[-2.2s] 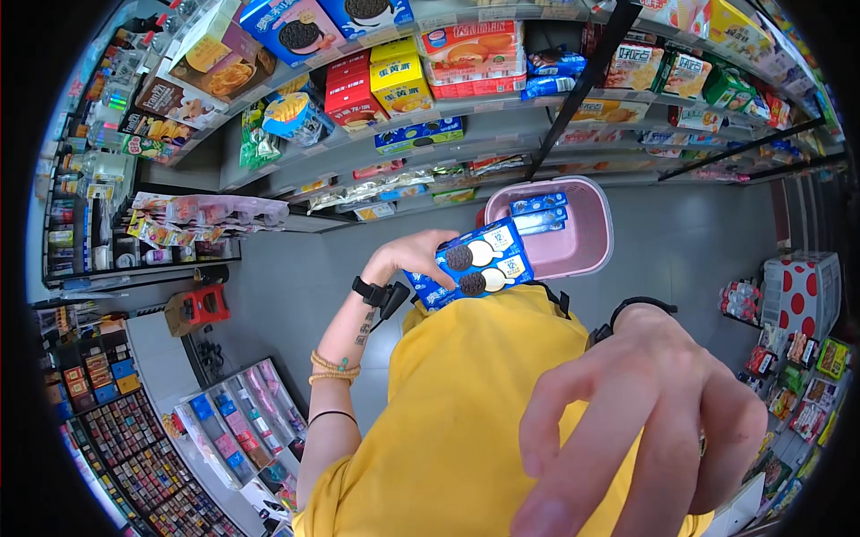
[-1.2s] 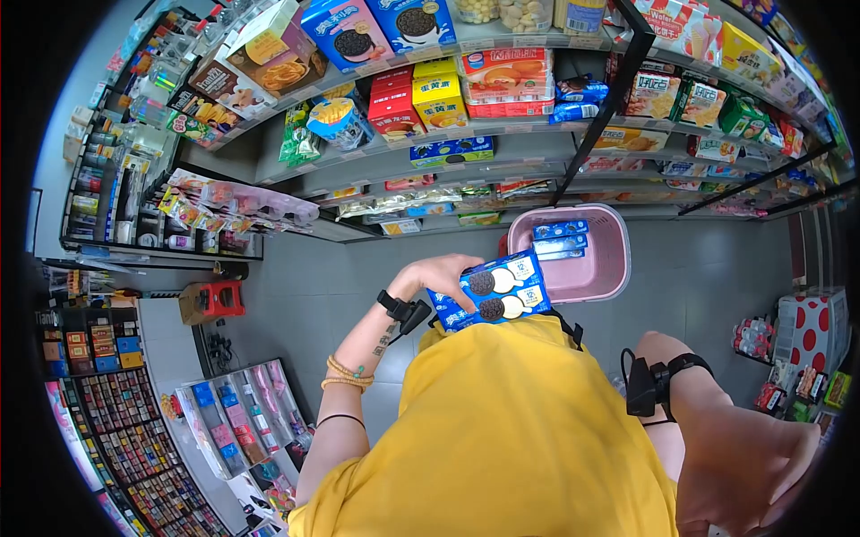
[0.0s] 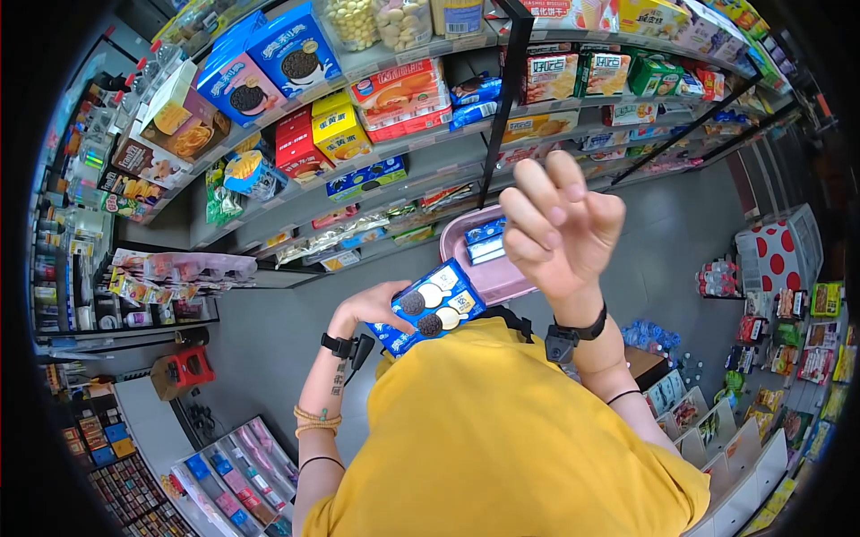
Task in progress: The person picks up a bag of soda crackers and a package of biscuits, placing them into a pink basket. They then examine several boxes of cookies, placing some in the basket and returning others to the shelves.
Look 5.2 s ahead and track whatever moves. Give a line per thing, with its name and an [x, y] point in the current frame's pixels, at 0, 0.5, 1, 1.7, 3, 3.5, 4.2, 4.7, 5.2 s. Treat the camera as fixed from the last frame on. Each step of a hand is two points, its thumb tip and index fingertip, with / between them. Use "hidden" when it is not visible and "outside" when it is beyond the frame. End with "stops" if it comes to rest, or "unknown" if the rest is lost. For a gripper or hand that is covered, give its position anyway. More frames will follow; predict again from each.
blue Oreo boxes, held as a pair: [426, 307] [427, 304] [431, 301] [422, 283] [443, 165] [443, 161] [447, 152] [457, 150] [444, 156]
left hand: [414, 333]/[422, 298] [416, 328]/[424, 293] [419, 327]/[427, 293] [407, 305]/[413, 272] [428, 170]/[435, 154] [425, 172]/[431, 152] [429, 162]/[431, 141] [445, 159]/[444, 141] [415, 189]/[397, 155]
right hand: [600, 198]/[582, 202] [575, 224]/[567, 219] [567, 227]/[565, 220] [539, 242]/[546, 257] [549, 318]/[546, 325] [549, 314]/[548, 319] [551, 310]/[550, 314] [552, 315]/[552, 318] [549, 318]/[550, 321]

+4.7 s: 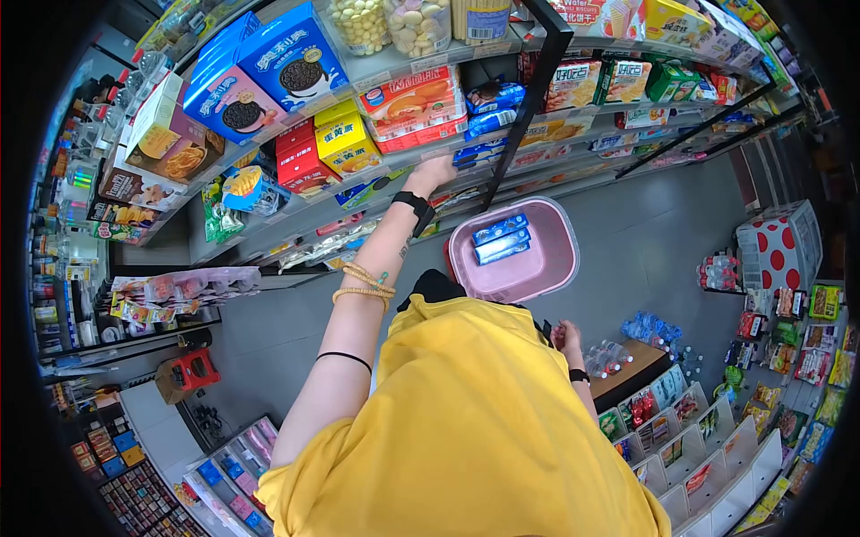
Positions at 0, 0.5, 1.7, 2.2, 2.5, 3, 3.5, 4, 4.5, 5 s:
left hand: [456, 167]/[455, 146] [428, 201]/[408, 166] [390, 177]/[369, 158] [387, 182]/[373, 160] [387, 180]/[373, 162] [387, 180]/[370, 160] [345, 181]/[337, 173] [347, 180]/[340, 174] [348, 182]/[343, 176] [342, 185]/[333, 180]
right hand: [562, 319]/[561, 322] [558, 322]/[559, 324] [551, 325]/[550, 328] [544, 338]/[545, 343] [545, 341]/[546, 345] [548, 337]/[549, 340] [555, 335]/[555, 338] [564, 303]/[565, 305] [502, 495]/[500, 508] [475, 520]/outside

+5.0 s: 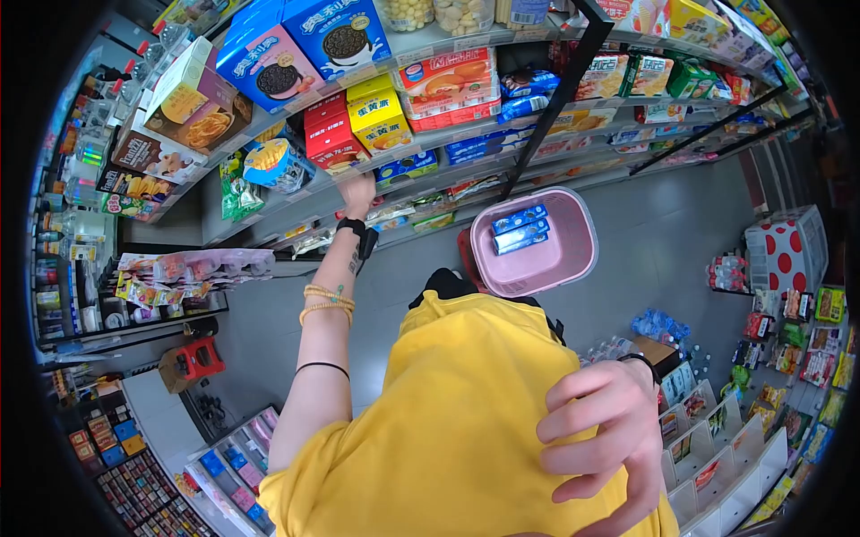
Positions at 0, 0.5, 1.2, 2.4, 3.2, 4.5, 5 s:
left hand: [367, 166]/[357, 161] [384, 288]/[374, 281] [432, 374]/[426, 375] [417, 379]/[418, 378] [415, 385]/[414, 386] [416, 392]/[418, 400] [415, 395]/[414, 399]
right hand: [549, 494]/outside [688, 504]/[640, 531] [802, 340]/[798, 342] [565, 342]/[571, 351] [562, 351]/[565, 352] stops

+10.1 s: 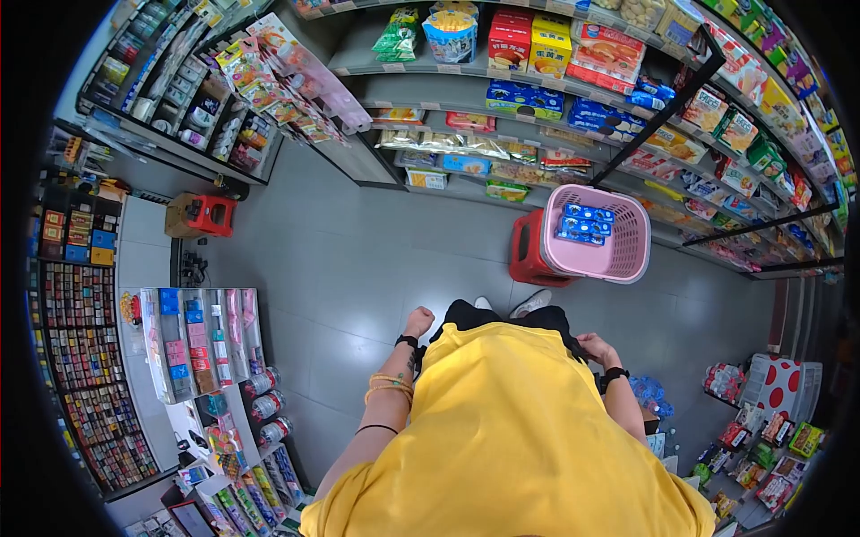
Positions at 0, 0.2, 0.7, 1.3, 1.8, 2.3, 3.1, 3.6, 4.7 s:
left hand: [432, 316]/[429, 315] [433, 316]/[430, 315] [436, 317]/[433, 318] [436, 315]/[434, 316] [436, 321]/[434, 322] [435, 320]/[433, 321] [434, 321]/[431, 321] [436, 322]/[431, 321] [486, 356]/[481, 357]
right hand: [572, 341]/[571, 344] [574, 340]/[573, 344] [584, 343]/[583, 345] [579, 340]/[578, 343] [578, 343]/[577, 346] [578, 344]/[576, 346] [588, 339]/[587, 340] [601, 262]/[607, 250] [586, 223]/[583, 202]

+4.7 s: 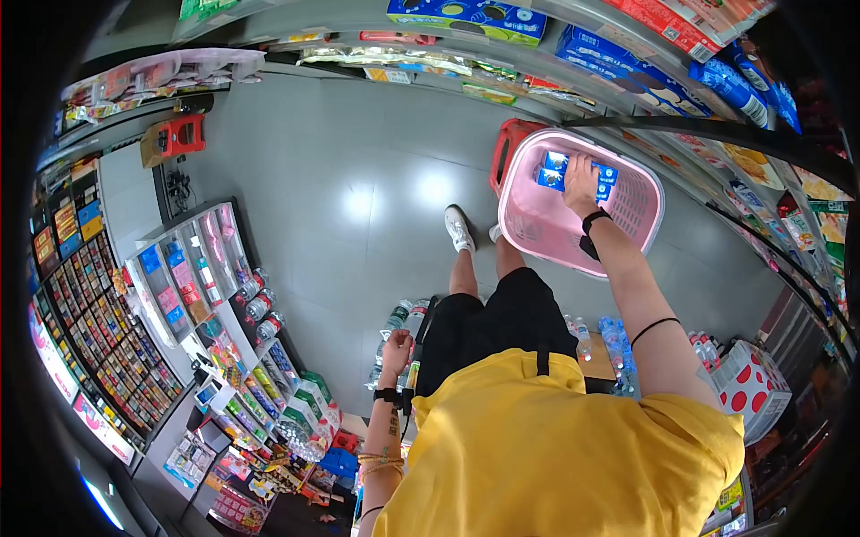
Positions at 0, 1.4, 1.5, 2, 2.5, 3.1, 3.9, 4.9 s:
light blue and white Oreo boxes, held as a pair: [575, 181] [378, 349] [374, 353] [339, 283] [346, 208] [287, 46] [337, 20] [339, 4]
left hand: [409, 337]/[407, 334] [309, 351]/[336, 313] [311, 357]/[335, 329] [268, 287]/[287, 272] [266, 225]/[283, 195] [217, 80]/[223, 44] [269, 18]/[278, 6] [325, 253]/[321, 263]
right hand: [573, 184]/[576, 155] [331, 383]/[353, 329] [328, 382]/[347, 328] [347, 357]/[373, 277] [349, 247]/[394, 182] [269, 79]/[311, 13] [350, 18]/outside [455, 201]/[462, 189]

